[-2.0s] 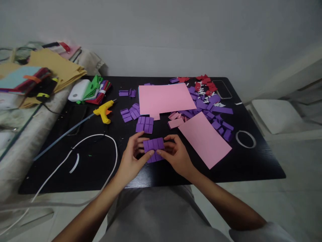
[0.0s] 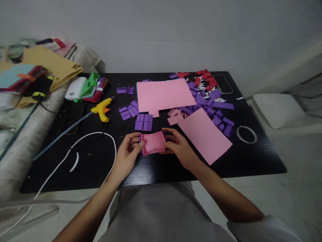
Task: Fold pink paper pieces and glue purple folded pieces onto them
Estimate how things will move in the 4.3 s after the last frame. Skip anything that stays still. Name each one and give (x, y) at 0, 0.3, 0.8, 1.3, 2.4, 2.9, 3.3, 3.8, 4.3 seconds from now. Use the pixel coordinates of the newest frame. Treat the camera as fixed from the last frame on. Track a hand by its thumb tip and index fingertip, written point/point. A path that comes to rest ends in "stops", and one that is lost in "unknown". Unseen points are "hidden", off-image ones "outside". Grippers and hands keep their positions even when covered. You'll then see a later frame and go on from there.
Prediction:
left hand: (144, 142)/(140, 136) (148, 143)/(147, 144) (150, 148)/(149, 140) (151, 150)/(154, 145) (151, 149)/(151, 146) (150, 148)/(152, 146) (149, 146)/(152, 146) (150, 146)/(150, 147) (150, 150)/(153, 149)
right hand: (162, 144)/(162, 130) (155, 147)/(159, 142) (160, 145)/(156, 139) (155, 155)/(152, 149) (155, 153)/(153, 144) (154, 154)/(152, 147) (154, 156)/(151, 150) (157, 155)/(153, 152) (157, 156)/(154, 151)

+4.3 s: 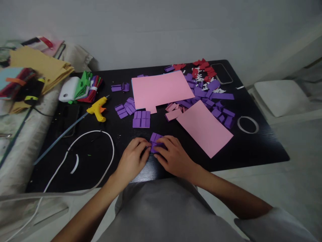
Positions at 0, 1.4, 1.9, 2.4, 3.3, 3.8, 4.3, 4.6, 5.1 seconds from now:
purple folded piece with pink lining: (156, 143) (160, 136) stops
purple folded piece: (141, 119) (138, 132) (133, 136) stops
rectangular pink paper sheet: (204, 128) (204, 128) (205, 136) (226, 31) hidden hidden hidden hidden hidden
pink paper sheet with cut edge: (162, 89) (162, 89) (162, 89) (162, 89) (162, 89) (162, 88) (166, 87) (169, 85) (167, 83)
left hand: (149, 147)/(152, 146) (144, 141)/(145, 134) unknown
right hand: (157, 152)/(153, 148) (184, 120)/(185, 109) (205, 115)/(203, 108) (260, 29)/(277, 18) (153, 117)/(145, 94) (156, 109)/(154, 103) unknown

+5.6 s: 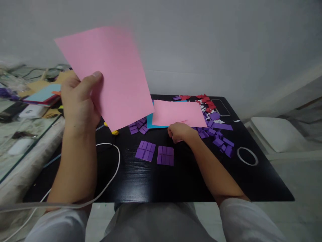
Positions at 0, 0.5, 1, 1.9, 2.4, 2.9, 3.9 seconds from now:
rectangular pink paper sheet: (111, 76) (113, 77) (131, 88) (165, 113) (158, 114) (157, 114) (150, 126)
small pink paper rectangle: (177, 138) (155, 123) (136, 139) stops
left hand: (105, 76)/(99, 68) (107, 76)/(103, 69) (127, 86)/(123, 82) (153, 105)/(156, 99) (144, 108)/(154, 103) (143, 96)/(153, 100) (160, 112)/(156, 106)
right hand: (179, 143)/(171, 140) (156, 122)/(155, 120) (169, 100)/(166, 99) (174, 100)/(182, 91) (176, 98)/(179, 96) (173, 98)/(177, 100) (163, 108)/(166, 107)

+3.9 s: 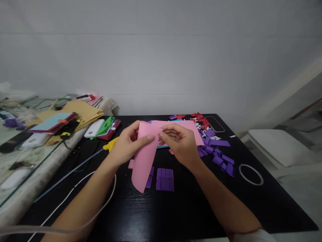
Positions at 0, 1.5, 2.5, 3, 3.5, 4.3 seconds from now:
rectangular pink paper sheet: (146, 151) (136, 159) (138, 163) (137, 161) (140, 160) (148, 157)
left hand: (155, 137)/(152, 131) (153, 147)/(147, 147) (152, 150)/(150, 149) (151, 146)/(148, 145) (153, 141)/(147, 142) (138, 126)/(141, 132)
right hand: (157, 134)/(160, 132) (153, 150)/(154, 145) (153, 153)/(152, 149) (152, 152)/(152, 140) (152, 143)/(154, 143) (163, 133)/(165, 137)

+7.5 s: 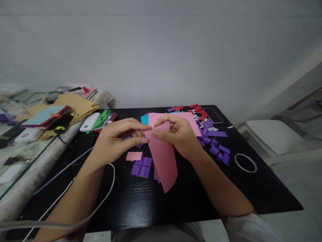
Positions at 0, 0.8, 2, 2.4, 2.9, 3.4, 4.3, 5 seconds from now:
right hand: (150, 133)/(155, 126) (148, 136)/(153, 130) stops

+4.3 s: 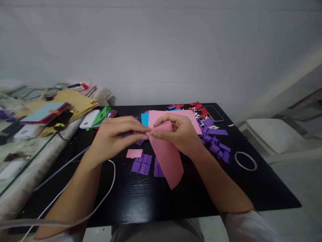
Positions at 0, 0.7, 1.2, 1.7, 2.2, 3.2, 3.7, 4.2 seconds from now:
rectangular pink paper sheet: (167, 154) (168, 154) (169, 155) (169, 155) (169, 155) (165, 153) (163, 154) (161, 157)
left hand: (149, 137)/(154, 132) (149, 137)/(155, 131) (149, 138)/(152, 135) (148, 136)/(152, 132) (148, 135)/(153, 135) (147, 131)/(144, 135) (144, 128)/(141, 133) (140, 127)/(137, 132)
right hand: (148, 134)/(154, 127) (148, 134)/(154, 127) (148, 135)/(153, 128) (148, 135)/(154, 128) (148, 135)/(154, 129) (148, 131)/(153, 126) (154, 122)/(159, 127) (156, 119)/(160, 127)

